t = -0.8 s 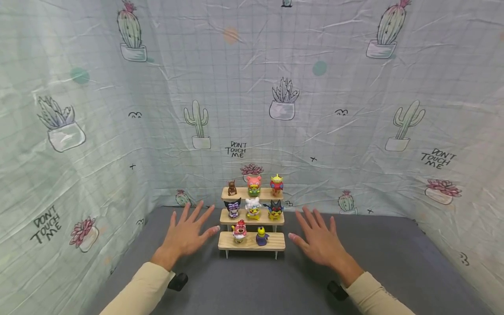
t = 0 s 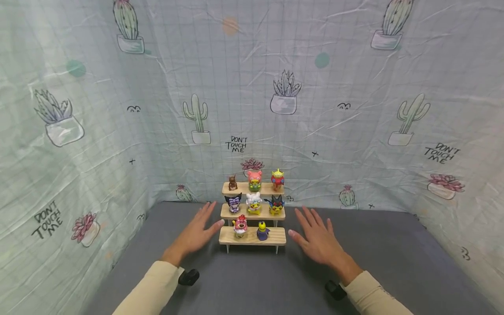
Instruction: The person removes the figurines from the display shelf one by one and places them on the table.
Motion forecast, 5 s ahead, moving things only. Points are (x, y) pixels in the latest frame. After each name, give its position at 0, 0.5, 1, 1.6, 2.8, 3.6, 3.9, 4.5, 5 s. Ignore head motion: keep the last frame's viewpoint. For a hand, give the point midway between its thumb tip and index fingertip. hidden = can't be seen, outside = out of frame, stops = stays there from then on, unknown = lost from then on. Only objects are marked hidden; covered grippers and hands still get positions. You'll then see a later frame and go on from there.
right hand: (291, 221) (291, 219) (291, 216) (294, 208) (291, 194) (284, 184) (282, 179) (276, 174) (276, 175)

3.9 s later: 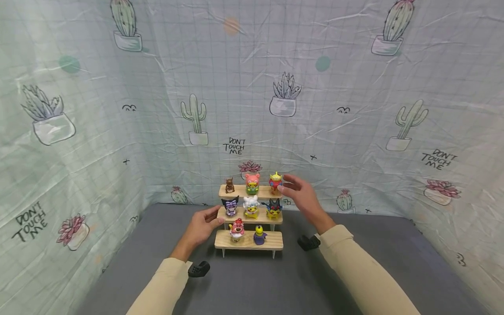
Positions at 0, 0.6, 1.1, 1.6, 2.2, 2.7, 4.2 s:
yellow-headed alien figurine in red: (276, 183) (275, 183) (275, 183) (276, 183) (279, 181) (286, 183) (310, 189)
right hand: (280, 182) (274, 177) (274, 178) (274, 178) (277, 176) (286, 178) (309, 184)

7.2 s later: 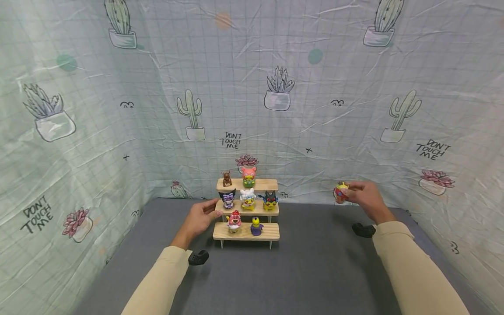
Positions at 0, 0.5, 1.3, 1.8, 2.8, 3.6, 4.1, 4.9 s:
yellow-headed alien figurine in red: (341, 192) (345, 193) (349, 194) (350, 196) (350, 202) (351, 207) (351, 209) (351, 213)
right hand: (341, 189) (345, 189) (350, 190) (350, 193) (351, 199) (352, 204) (353, 206) (354, 210)

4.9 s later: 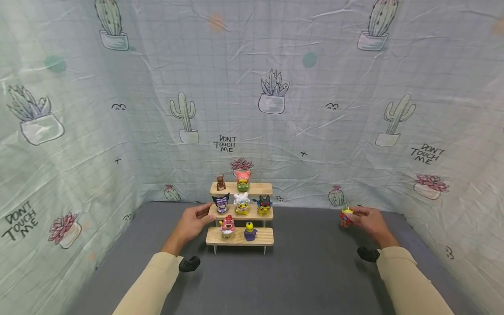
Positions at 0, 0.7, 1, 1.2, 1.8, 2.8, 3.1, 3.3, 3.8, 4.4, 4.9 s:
right hand: (349, 214) (349, 216) (349, 216) (349, 218) (351, 220) (354, 209) (353, 206) (349, 204) (336, 203) (319, 201) (309, 197)

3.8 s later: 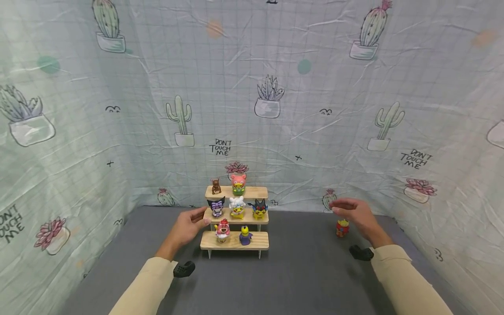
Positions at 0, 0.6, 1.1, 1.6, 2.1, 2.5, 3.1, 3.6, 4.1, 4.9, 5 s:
right hand: (331, 206) (314, 204) (305, 201) (290, 196) (277, 194) (268, 190) (255, 181) (249, 177) (243, 177) (233, 180) (233, 181)

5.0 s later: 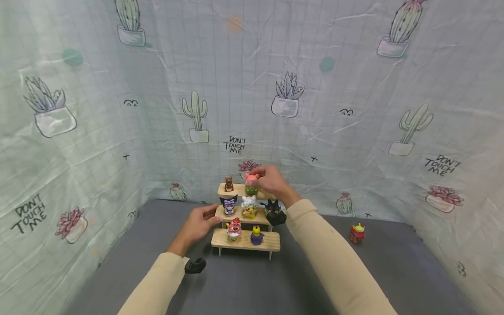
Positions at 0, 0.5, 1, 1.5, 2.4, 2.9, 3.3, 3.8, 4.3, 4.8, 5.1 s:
pink-hooded green figurine: (251, 185) (253, 185) (261, 179) (273, 180) (295, 185) (304, 188) (309, 193) (313, 197) (320, 200) (324, 203) (327, 205)
right hand: (246, 180) (247, 180) (256, 175) (268, 176) (291, 182) (300, 185) (305, 189) (311, 192) (316, 196) (321, 199) (324, 201)

